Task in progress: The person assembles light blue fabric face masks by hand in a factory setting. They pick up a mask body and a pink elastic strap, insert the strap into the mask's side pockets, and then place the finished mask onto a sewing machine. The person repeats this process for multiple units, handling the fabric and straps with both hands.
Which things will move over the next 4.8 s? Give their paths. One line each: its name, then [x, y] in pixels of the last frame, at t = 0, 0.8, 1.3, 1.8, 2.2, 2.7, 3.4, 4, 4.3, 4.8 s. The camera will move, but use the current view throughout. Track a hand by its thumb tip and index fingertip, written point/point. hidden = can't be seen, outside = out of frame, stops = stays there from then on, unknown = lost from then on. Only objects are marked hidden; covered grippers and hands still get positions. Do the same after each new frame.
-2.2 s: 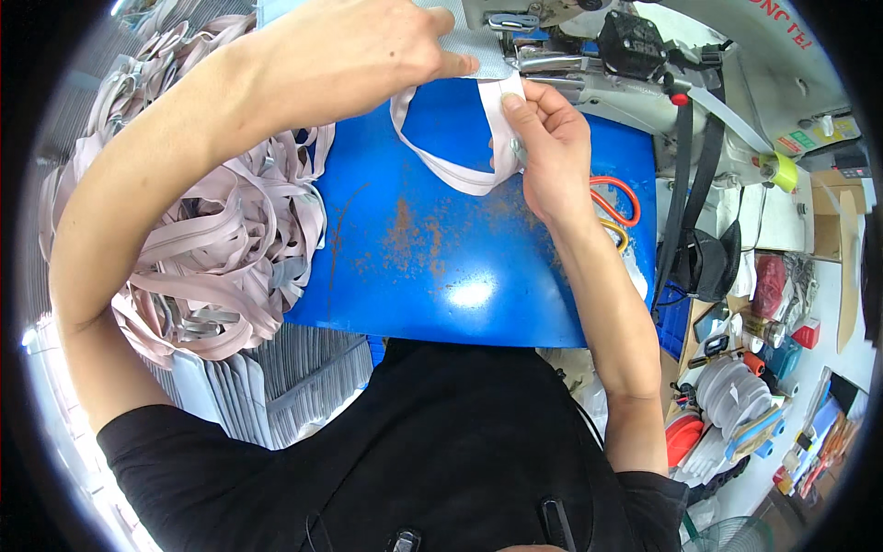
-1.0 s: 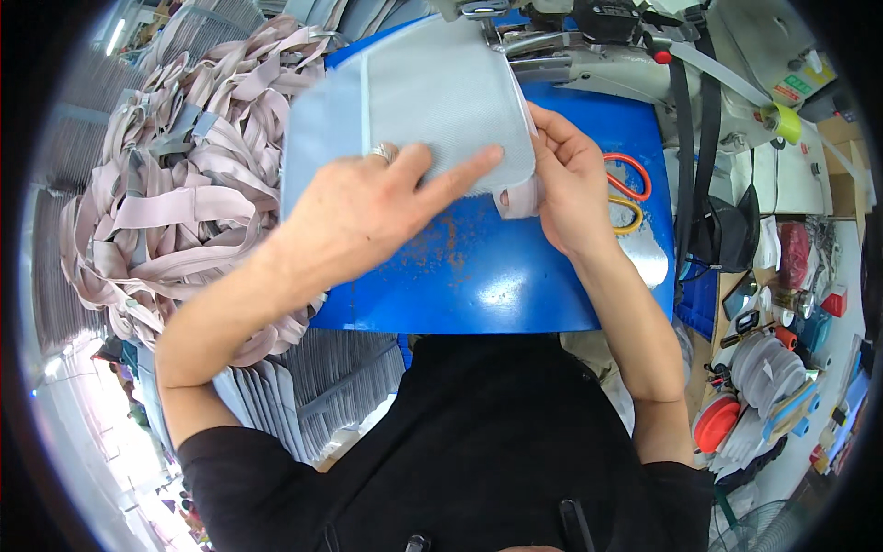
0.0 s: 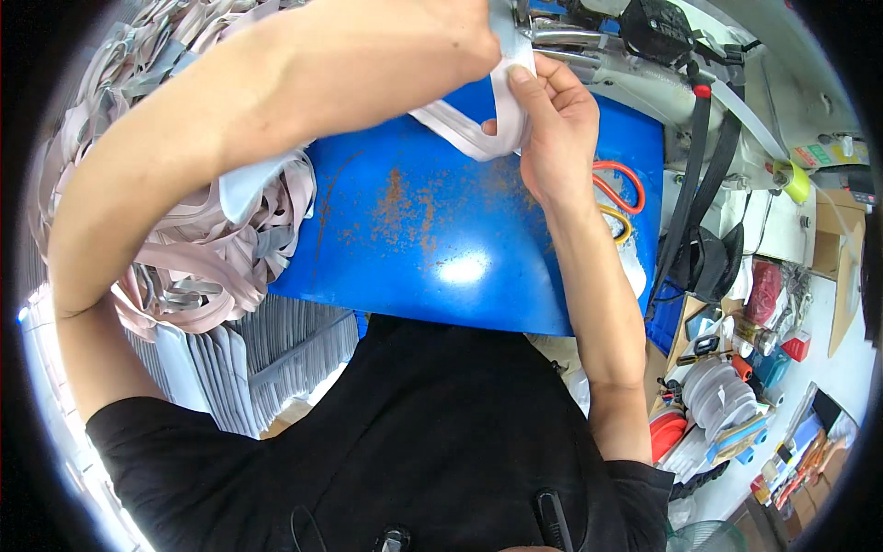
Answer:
blue-gray mesh pocket panel with pink back: [255, 179] [448, 154] [422, 82] [461, 8] [494, 18] [386, 96] [461, 77] [435, 83] [429, 39] [444, 10]
pink zipper strap loop: [483, 142] [530, 100] [462, 223] [449, 149] [463, 146] [470, 227] [492, 173] [520, 181] [510, 127] [481, 79]
left hand: [436, 65]/[467, 39] [430, 262]/[493, 213] [379, 186]/[504, 161] [407, 44]/[500, 42] [434, 50]/[479, 32] [520, 123]/[535, 70] [416, 160]/[475, 112] [477, 168]/[527, 150] [484, 108]/[531, 91] [434, 56]/[500, 22]
right hand: [516, 69]/[506, 56] [524, 118]/[513, 91] [532, 151]/[517, 121] [519, 79]/[513, 58] [519, 70]/[515, 57] [516, 108]/[520, 78] [499, 131]/[524, 131] [523, 166]/[512, 147] [517, 102]/[507, 90] [511, 51]/[511, 46]

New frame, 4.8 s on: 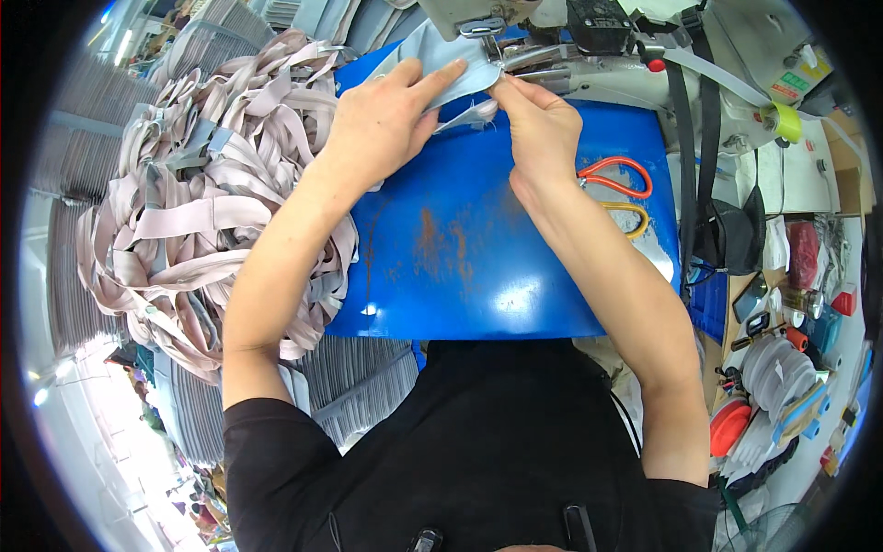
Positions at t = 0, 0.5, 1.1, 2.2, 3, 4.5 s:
blue-gray mesh pocket panel with pink back: [428, 62] [388, 130] [398, 183] [476, 199] [467, 195] [433, 151]
pink zipper strap loop: [476, 115] [471, 116] [493, 103] [510, 97] hidden hidden
left hand: [431, 104]/[475, 62] [427, 91]/[459, 73] [451, 97]/[483, 72] [480, 124]/[487, 90] [491, 121]/[510, 83] [349, 153]/[335, 112]
right hand: [493, 84]/[494, 79] [489, 93]/[499, 84] [501, 93]/[499, 91] [513, 117]/[509, 104] [522, 113]/[500, 102] [514, 114]/[495, 90]

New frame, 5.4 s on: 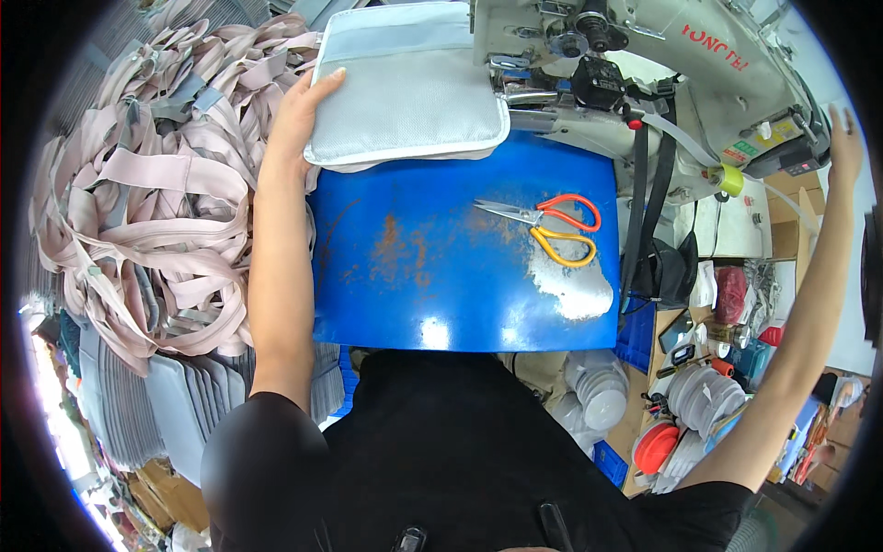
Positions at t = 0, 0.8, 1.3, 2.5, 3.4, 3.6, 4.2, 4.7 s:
blue-gray mesh pocket panel with pink back: [407, 86] [382, 142] [382, 150] [380, 283] stops
scissors with red and yellow handles: [549, 224] [545, 225] [508, 193] [543, 212] [555, 211] stops
pink zipper strap loop: hidden hidden hidden [191, 355] [137, 286] [141, 346] [57, 180] hidden
left hand: [343, 74]/[348, 69] [340, 172]/[333, 152] [337, 171]/[334, 156] [184, 372]/[182, 357] [148, 353]/[140, 347] [86, 333]/[96, 329] unknown

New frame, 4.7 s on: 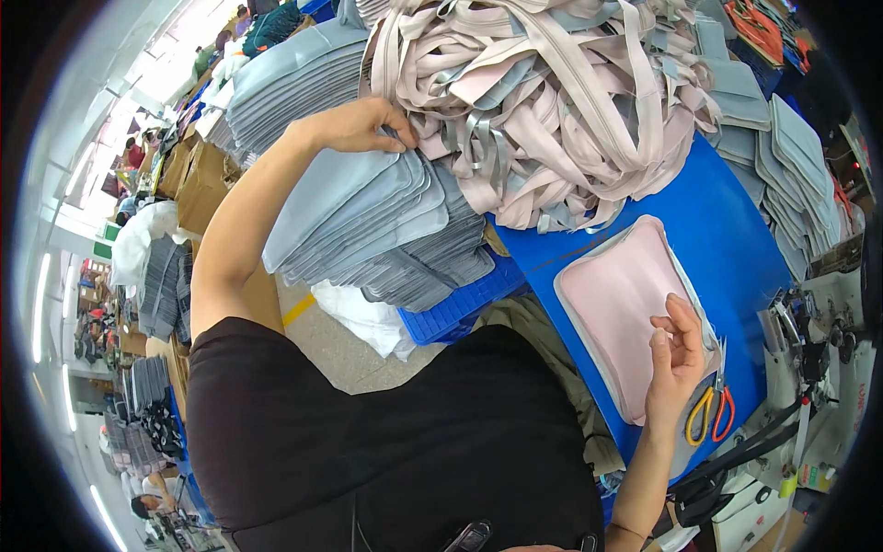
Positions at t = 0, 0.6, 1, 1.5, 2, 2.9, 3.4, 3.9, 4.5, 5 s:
blue-gray mesh pocket panel with pink back: [628, 315] [628, 315] [628, 315] [628, 315] [686, 271] [710, 353] [718, 364] hidden hidden hidden
plain light blue fabric panel: [324, 193] [684, 280] [636, 359] [647, 345] [644, 322] [652, 379] [661, 381] [740, 351] [734, 290] [732, 288]
left hand: [400, 151]/[408, 147] [509, 24]/[508, 18] [638, 255]/[623, 258] [651, 267]/[642, 262] [662, 236]/[654, 229] [674, 315]/[682, 305] [687, 320]/[691, 310] [778, 273]/[774, 253] [782, 264]/[780, 264] [786, 260]/[795, 270]
right hand: [658, 333]/[670, 304] [512, 301]/[537, 253] [659, 360]/[658, 359] [677, 351]/[672, 363] [690, 307]/[690, 310] [692, 404]/[708, 416] [693, 408]/[710, 426] [728, 376]/[721, 379] [755, 327]/[743, 330] [758, 325]/[745, 327]

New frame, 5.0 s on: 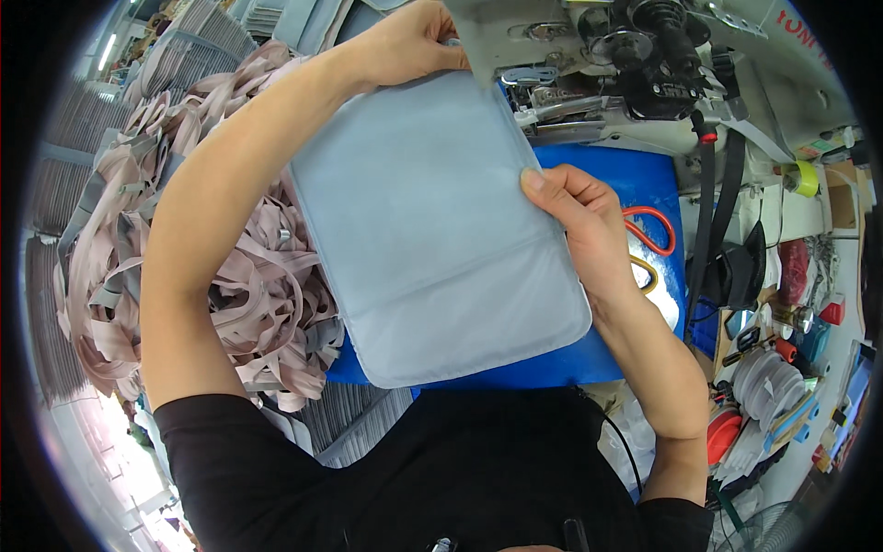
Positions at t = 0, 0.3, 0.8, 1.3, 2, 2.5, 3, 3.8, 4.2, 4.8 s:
blue-gray mesh pocket panel with pink back: hidden hidden hidden hidden hidden hidden [511, 221] [481, 186] [469, 172] [456, 174]
plain light blue fabric panel: [435, 228] [436, 215] [438, 201] [440, 201] [449, 214] [446, 191] [449, 135] [400, 105] [392, 86] [410, 108]
left hand: [478, 56]/[509, 38] [501, 46]/[528, 29] [505, 34]/[526, 16] [494, 30]/[512, 12] [511, 38]/[527, 20] [499, 24]/[508, 5] [500, 211]/[496, 195] [517, 161]/[533, 152] [478, 168]/[473, 140] [451, 213]/[440, 196]
right hand: [529, 176]/[522, 196] [528, 165]/[522, 181] [528, 152]/[520, 161] [529, 143]/[515, 149] [541, 156]/[525, 161] [531, 148]/[520, 144] [528, 193]/[532, 182] [522, 134]/[518, 134] [514, 127]/[512, 133] [514, 119]/[514, 124]

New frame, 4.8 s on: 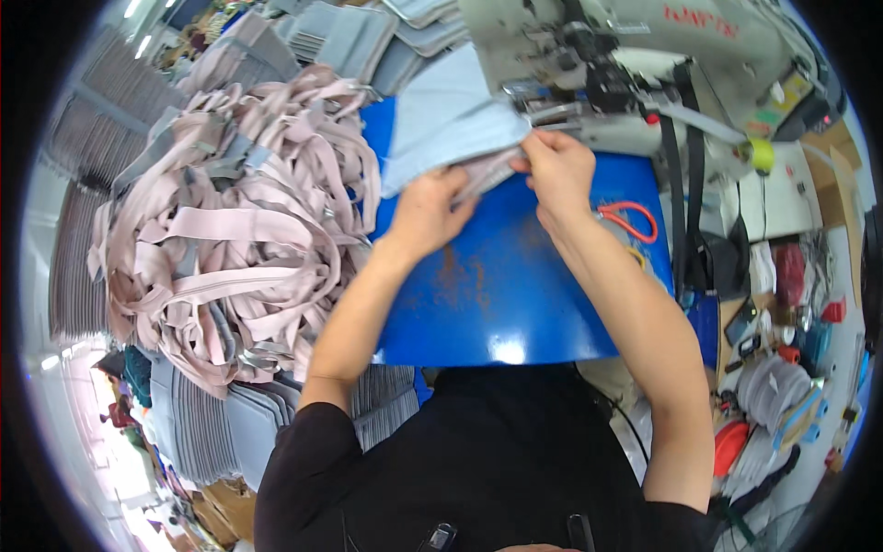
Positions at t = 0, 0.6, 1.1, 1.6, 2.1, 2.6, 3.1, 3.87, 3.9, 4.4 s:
blue-gray mesh pocket panel with pink back: [476, 172] [435, 175] [465, 223] [421, 170] [458, 189] [456, 193] [518, 228] [516, 224] [525, 220] [507, 197]
plain light blue fabric panel: [444, 117] [440, 107] [428, 108] [437, 114] [470, 117] [498, 116] [409, 149] [482, 137] [482, 144] [453, 178]
left hand: [471, 203]/[463, 189] [537, 215]/[543, 204] [496, 180]/[529, 151] [530, 181]/[523, 156] [451, 139]/[472, 115] [450, 126]/[484, 113] [498, 173]/[517, 143] [498, 205]/[522, 152] [500, 226]/[531, 166] [536, 224]/[545, 211]
right hand: [521, 127]/[521, 133] [520, 151]/[515, 149] [516, 152]/[516, 143] [527, 143]/[520, 141] [512, 152]/[516, 143] [524, 143]/[523, 135] [528, 144]/[525, 133] [526, 178]/[519, 151] [529, 181]/[522, 155] [538, 212]/[530, 198]

